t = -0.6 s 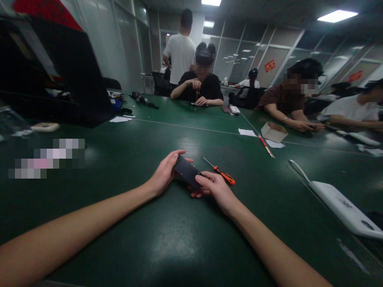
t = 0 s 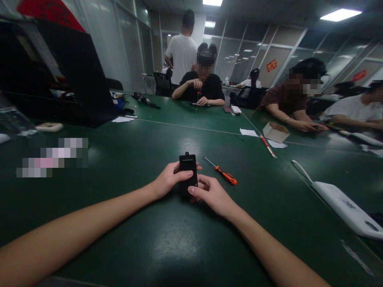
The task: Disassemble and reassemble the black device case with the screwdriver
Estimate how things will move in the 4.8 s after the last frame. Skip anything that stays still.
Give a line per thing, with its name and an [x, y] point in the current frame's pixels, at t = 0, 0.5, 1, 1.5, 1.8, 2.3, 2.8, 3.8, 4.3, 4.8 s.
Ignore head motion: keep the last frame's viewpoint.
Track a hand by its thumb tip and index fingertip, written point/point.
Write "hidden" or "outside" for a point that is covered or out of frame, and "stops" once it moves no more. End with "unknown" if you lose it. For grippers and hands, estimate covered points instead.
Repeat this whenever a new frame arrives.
black device case with green circuit board: [188, 175] [189, 175] [189, 171] [188, 172] [190, 173] [196, 168] [192, 164] [182, 142] [183, 143] [184, 146]
flat black case cover: [189, 174] [189, 174] [189, 171] [188, 172] [190, 172] [196, 168] [194, 164] [186, 143] [186, 144] [190, 147]
orange and black screwdriver: [221, 171] [221, 171] [221, 171] [221, 171] [221, 171] [221, 171] [221, 171] [209, 165] stops
left hand: [192, 172]/[198, 165] [192, 169]/[196, 168] [197, 172]/[197, 170] [192, 165]/[197, 168] [199, 176]/[202, 172] [201, 178]/[206, 177] [200, 180]/[204, 174] [189, 155]/[189, 150] [189, 157]/[188, 153] [191, 158]/[187, 154]
right hand: [187, 189]/[187, 186] [187, 183]/[187, 191] [186, 182]/[186, 186] [186, 184]/[186, 188] [187, 188]/[188, 191] [190, 183]/[188, 185] [203, 167]/[190, 189] [209, 166]/[205, 170] [208, 168]/[204, 172] [208, 169]/[205, 168]

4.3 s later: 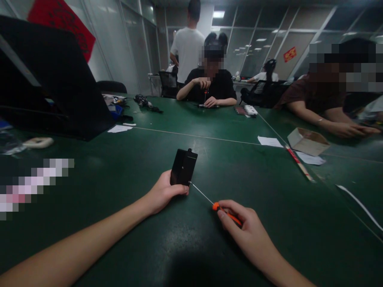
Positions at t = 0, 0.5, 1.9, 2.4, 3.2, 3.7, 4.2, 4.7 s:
black device case with green circuit board: [182, 167] [183, 171] [186, 173] [188, 173] [178, 175] [183, 179] [185, 177] [187, 180]
flat black case cover: [186, 169] [191, 173] [193, 174] [191, 174] [178, 175] [185, 180] [190, 182] [194, 184]
orange and black screwdriver: [217, 207] [220, 209] [218, 216] [222, 212] [220, 211] [221, 215] [220, 217] [219, 218]
left hand: [190, 189]/[189, 180] [192, 191]/[188, 183] [194, 193]/[189, 188] [190, 179]/[192, 183] [185, 171]/[185, 171] [191, 179]/[189, 174] [192, 182]/[189, 170] [196, 189]/[191, 170]
right hand: [217, 210]/[211, 211] [217, 211]/[212, 206] [219, 216]/[207, 205] [221, 211]/[213, 203] [219, 213]/[213, 207] [221, 216]/[212, 209] [219, 220]/[211, 211] [218, 221]/[211, 212]

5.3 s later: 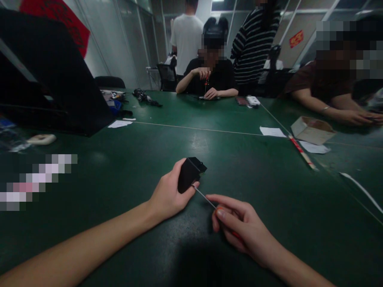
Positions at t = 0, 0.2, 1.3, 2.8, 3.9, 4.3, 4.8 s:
flat black case cover: [198, 175] [196, 175] [186, 178] [195, 176] hidden hidden hidden
left hand: [196, 183]/[191, 161] [196, 183]/[190, 162] [190, 173]/[189, 157] [196, 184]/[193, 159] [192, 183]/[189, 159] stops
right hand: [214, 208]/[202, 198] [214, 208]/[202, 197] [217, 207]/[210, 195] [214, 215]/[203, 201] [214, 208]/[203, 202] [210, 214]/[202, 207] [213, 207]/[203, 203]

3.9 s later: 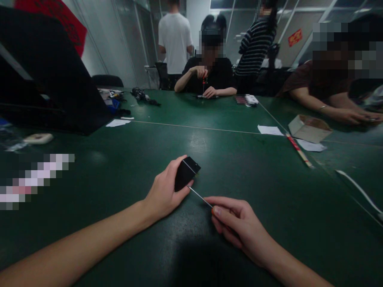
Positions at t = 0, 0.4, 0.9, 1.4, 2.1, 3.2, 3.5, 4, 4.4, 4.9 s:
black device case with green circuit board: [186, 173] [187, 173] [189, 174] [190, 173] [183, 172] [180, 172] [185, 179] [183, 189] [189, 198] [187, 199]
flat black case cover: hidden hidden hidden hidden [183, 171] [180, 171] [186, 178] [184, 186] [190, 196] [189, 197]
orange and black screwdriver: [214, 208] [215, 211] [215, 207] [209, 203] [217, 206] [217, 206] [221, 202] [226, 189] [244, 183] [236, 202]
left hand: [189, 181]/[187, 157] [189, 181]/[188, 157] [188, 182]/[191, 159] [190, 182]/[192, 159] [184, 161]/[188, 160] [180, 159]/[186, 162] [185, 172]/[179, 154] [180, 168]/[180, 168] [190, 189]/[191, 187] [187, 185]/[189, 187]
right hand: [211, 205]/[200, 200] [207, 211]/[199, 204] [210, 204]/[201, 200] [217, 215]/[203, 201] [213, 208]/[204, 198] [213, 207]/[204, 200] [216, 202]/[209, 199] [229, 191]/[222, 184] [258, 176]/[263, 169] [252, 195]/[257, 189]

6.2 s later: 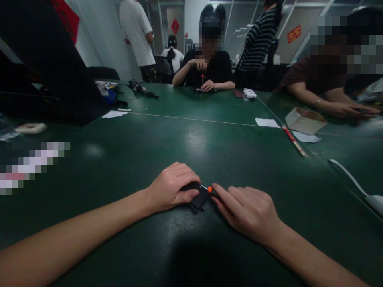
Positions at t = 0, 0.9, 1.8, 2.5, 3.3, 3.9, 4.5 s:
black device case with green circuit board: [196, 197] [199, 195] [196, 195] [201, 189] [231, 188] [204, 191] [208, 187]
flat black case cover: [198, 195] [200, 194] [198, 190] [189, 182] [185, 173] [188, 175] [189, 174]
orange and black screwdriver: [211, 190] [217, 189] [220, 177] [238, 180] stops
left hand: [201, 193]/[201, 185] [201, 192]/[203, 184] [198, 183]/[199, 180] [188, 165]/[192, 174] [198, 171]/[200, 178] [206, 192]/[207, 193] [207, 191]/[207, 192]
right hand: [216, 199]/[212, 189] [220, 195]/[214, 189] [220, 181]/[219, 175] [196, 198]/[199, 173] [232, 164]/[215, 172] [213, 182]/[202, 164] [211, 190]/[205, 169]

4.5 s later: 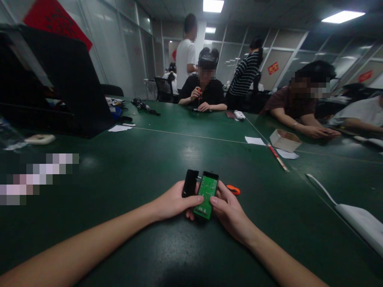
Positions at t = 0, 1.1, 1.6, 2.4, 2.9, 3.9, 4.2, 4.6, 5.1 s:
black device case with green circuit board: [206, 195] [209, 192] [209, 192] [208, 185] [214, 186] [211, 188] stops
flat black case cover: [190, 184] [187, 183] [187, 184] [185, 179] [192, 181] [199, 182] stops
left hand: [206, 198]/[205, 200] [202, 199]/[195, 191] [202, 199]/[196, 191] [201, 188]/[199, 184] [191, 179]/[202, 178] [200, 194]/[206, 175] [202, 195]/[206, 176] stops
right hand: [209, 196]/[204, 180] [206, 199]/[209, 176] [206, 203]/[209, 175] [212, 196]/[205, 179] [213, 191]/[211, 176] [204, 196]/[211, 177] [203, 196]/[212, 177] [203, 195]/[210, 177] [203, 196]/[209, 176]

